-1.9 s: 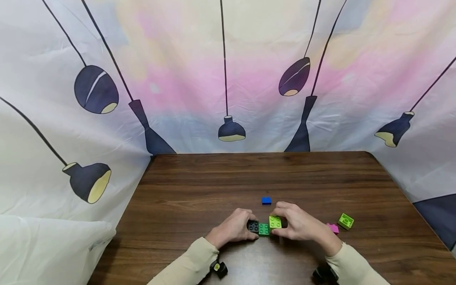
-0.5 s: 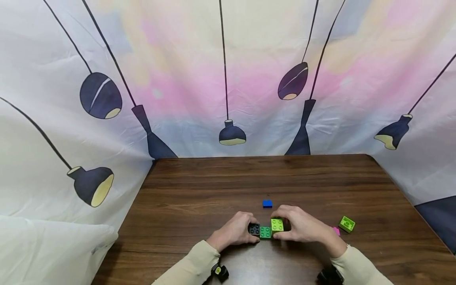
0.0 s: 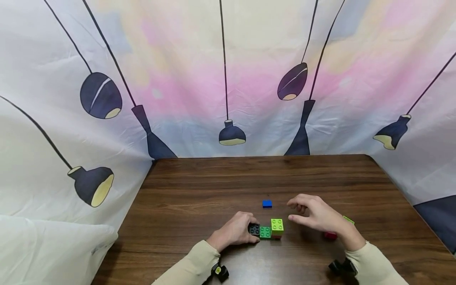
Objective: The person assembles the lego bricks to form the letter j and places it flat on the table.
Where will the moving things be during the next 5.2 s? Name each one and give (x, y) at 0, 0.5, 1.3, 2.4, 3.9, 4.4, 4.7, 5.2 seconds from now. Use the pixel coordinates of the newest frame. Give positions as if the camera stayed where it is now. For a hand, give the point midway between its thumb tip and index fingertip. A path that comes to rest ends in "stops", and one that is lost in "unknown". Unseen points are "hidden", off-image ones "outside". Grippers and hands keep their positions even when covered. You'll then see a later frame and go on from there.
pink lego brick: (331, 235) (331, 235) (331, 235) (323, 227) (315, 224) (308, 215) (300, 209) (291, 207)
right hand: (283, 213) (296, 208) (315, 220) (315, 231) (310, 229) (301, 220) (293, 215) (283, 212)

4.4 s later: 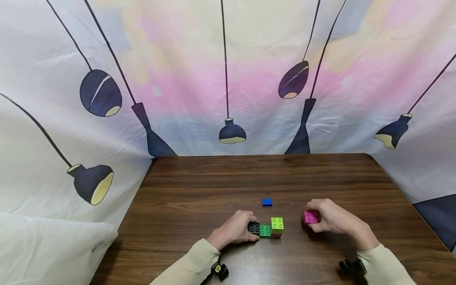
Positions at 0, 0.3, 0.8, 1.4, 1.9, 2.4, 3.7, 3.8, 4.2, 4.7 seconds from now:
pink lego brick: (311, 218) (304, 213) (295, 211) (286, 213) (280, 217) stops
right hand: (302, 221) (295, 216) (286, 214) (278, 217) (273, 222) (271, 223) stops

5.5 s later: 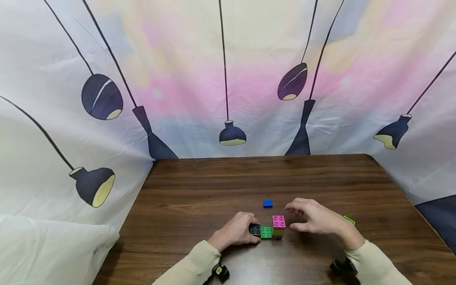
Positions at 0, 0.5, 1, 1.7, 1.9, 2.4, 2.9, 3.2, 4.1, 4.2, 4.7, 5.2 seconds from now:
lime green lego brick: (349, 220) (349, 220) (349, 220) (349, 220) (349, 220) (344, 222) (339, 219) (332, 216) (310, 204) (306, 203) (294, 202) (286, 204)
right hand: (283, 218) (300, 208) (311, 204) (325, 213) (327, 218) (334, 224) (332, 221) (328, 217) (305, 207) (302, 206) (291, 206) (282, 208)

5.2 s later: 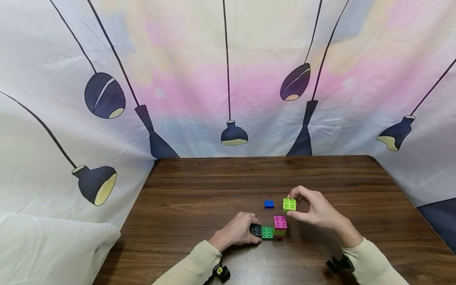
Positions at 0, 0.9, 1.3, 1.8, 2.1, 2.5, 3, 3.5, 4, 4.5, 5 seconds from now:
lime green lego brick: (289, 205) (281, 212) (281, 216) (281, 218) (280, 219) (281, 219) (282, 219) (281, 219) (281, 218) (280, 216) (279, 213)
right hand: (284, 208) (273, 216) (272, 219) (272, 222) (273, 221) (274, 222) (274, 222) (274, 223) (273, 220) (273, 218) (272, 214)

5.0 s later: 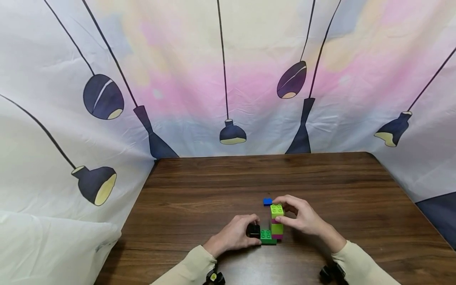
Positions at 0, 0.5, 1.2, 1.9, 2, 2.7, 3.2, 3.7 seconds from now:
right hand: (270, 212) (269, 211) (268, 208) (265, 208) (265, 209) (264, 209) (265, 204) (261, 199)

